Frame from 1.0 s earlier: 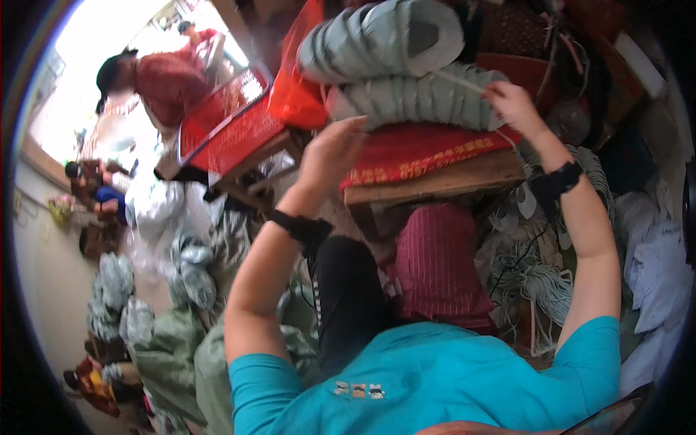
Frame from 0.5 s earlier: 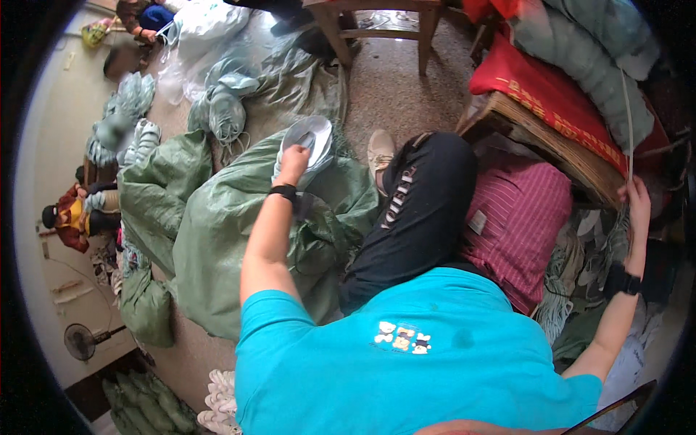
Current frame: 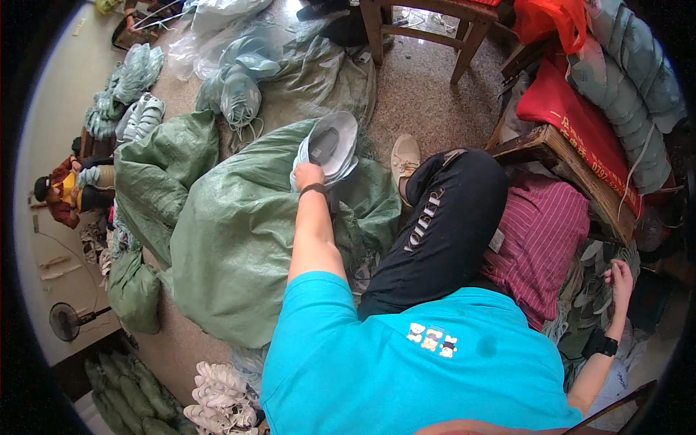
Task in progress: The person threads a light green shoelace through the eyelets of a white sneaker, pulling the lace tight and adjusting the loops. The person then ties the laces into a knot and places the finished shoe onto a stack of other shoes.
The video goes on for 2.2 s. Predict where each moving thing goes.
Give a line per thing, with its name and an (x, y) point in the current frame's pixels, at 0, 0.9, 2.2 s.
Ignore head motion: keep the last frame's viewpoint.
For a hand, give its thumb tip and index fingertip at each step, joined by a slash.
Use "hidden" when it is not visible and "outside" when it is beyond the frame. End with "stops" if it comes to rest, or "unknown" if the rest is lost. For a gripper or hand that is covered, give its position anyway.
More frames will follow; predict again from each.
pale blue sneaker upper with white stripes: (326, 154) (504, 224) (494, 164)
pale blue sneaker upper with white stripes: (331, 142) (595, 157) (625, 251)
left hand: (313, 162)/(307, 167) (472, 149)/(498, 101) (486, 105)/(500, 94)
right hand: (616, 263)/(612, 261) (589, 212)/(586, 177) (625, 256)/(650, 250)

